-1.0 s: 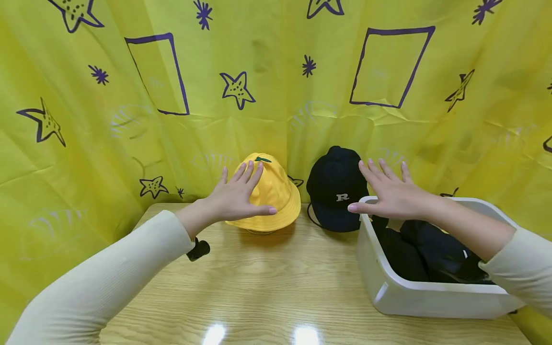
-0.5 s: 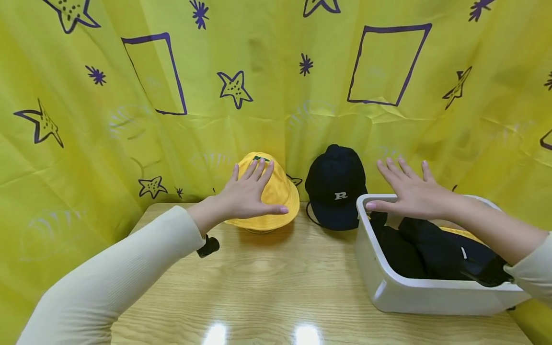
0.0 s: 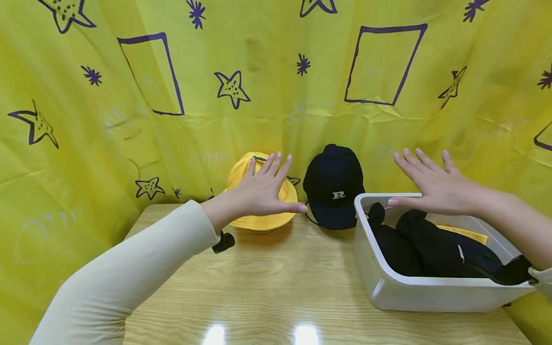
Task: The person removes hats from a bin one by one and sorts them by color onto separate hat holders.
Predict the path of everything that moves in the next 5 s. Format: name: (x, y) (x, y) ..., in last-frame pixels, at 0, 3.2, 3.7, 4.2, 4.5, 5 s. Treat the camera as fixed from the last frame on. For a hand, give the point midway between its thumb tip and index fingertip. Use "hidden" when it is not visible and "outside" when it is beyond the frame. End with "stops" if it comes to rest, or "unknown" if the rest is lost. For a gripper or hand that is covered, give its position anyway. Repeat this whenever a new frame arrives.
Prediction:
white plastic bin: (437, 256) (436, 248) (437, 248) (430, 250) (426, 254) (413, 255)
left hand: (303, 181) (406, 242) (403, 245) (393, 248) (384, 249) (371, 253)

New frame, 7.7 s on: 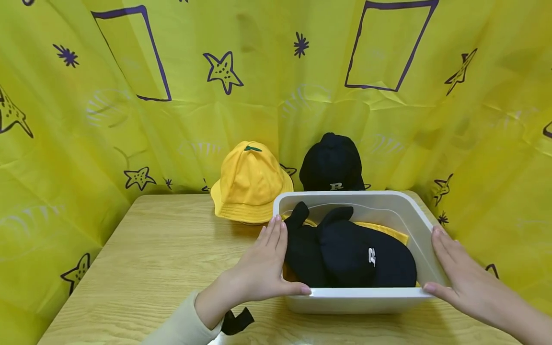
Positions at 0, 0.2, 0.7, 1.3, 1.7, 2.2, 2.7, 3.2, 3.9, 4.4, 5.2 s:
white plastic bin: (355, 253) (350, 253) (336, 252) (317, 250) stops
right hand: (430, 257) (426, 258) (409, 257) (386, 254) (382, 254) (382, 255) (381, 256) (384, 253) (387, 243) (362, 220) (305, 206)

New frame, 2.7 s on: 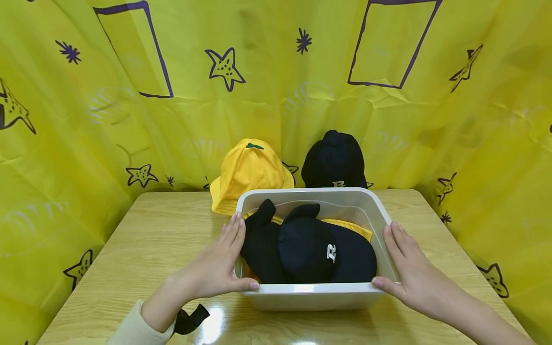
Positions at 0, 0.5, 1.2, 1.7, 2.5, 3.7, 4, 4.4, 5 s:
black cap with white block R: (323, 249) (323, 249) (323, 249) (323, 249) (323, 249) (327, 248) (326, 242) (316, 221) (304, 201)
right hand: (384, 254) (386, 252) (390, 241) (364, 218) (307, 204) (323, 228) (329, 216) (337, 194) (338, 176)

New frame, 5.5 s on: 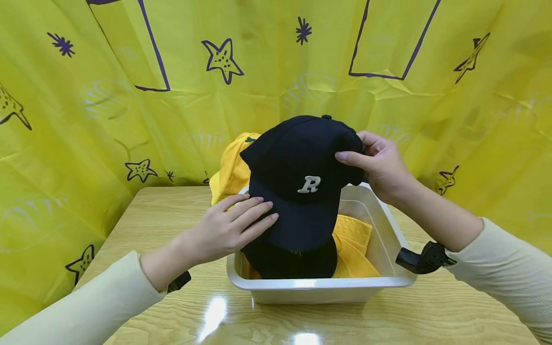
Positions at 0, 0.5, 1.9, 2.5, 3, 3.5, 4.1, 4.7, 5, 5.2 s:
black cap with white block R: (302, 179) (300, 187) (309, 106) (337, 89) (337, 109) (338, 132) (341, 150) stops
left hand: (271, 218) (259, 216) (278, 138) (310, 114) (315, 132) (326, 160) (328, 177) (326, 185) (323, 189) (320, 189)
right hand: (346, 154) (341, 161) (350, 143) (371, 118) (368, 136) (373, 156) (372, 181) (370, 184) stops

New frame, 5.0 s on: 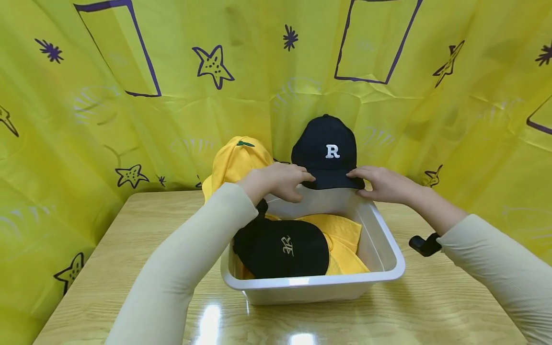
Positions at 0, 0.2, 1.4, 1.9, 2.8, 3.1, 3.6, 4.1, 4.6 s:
black cap with gold gothic R: (281, 247) (281, 247) (281, 247) (281, 247) (281, 247) (281, 247) (282, 248) (291, 244) (302, 239)
left hand: (313, 189) (310, 189) (259, 240) (249, 250) stops
right hand: (358, 185) (359, 186) (314, 179) (279, 194) (251, 224) (259, 227) (265, 228) (274, 219) (296, 211)

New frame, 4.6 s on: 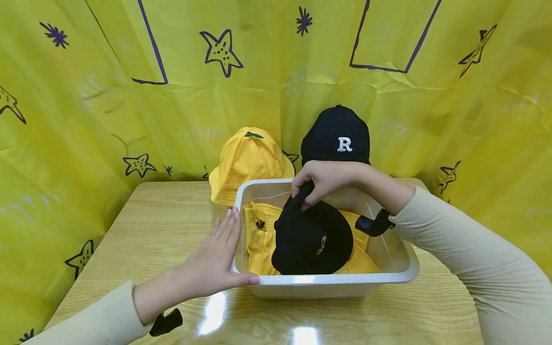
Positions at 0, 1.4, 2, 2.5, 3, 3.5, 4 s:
black cap with gold gothic R: (311, 237) (311, 184) (312, 182) (310, 163) (314, 136) (324, 92) (347, 30)
right hand: (306, 208) (350, 159) (360, 161) (356, 144) (331, 171) (361, 121) (383, 68)

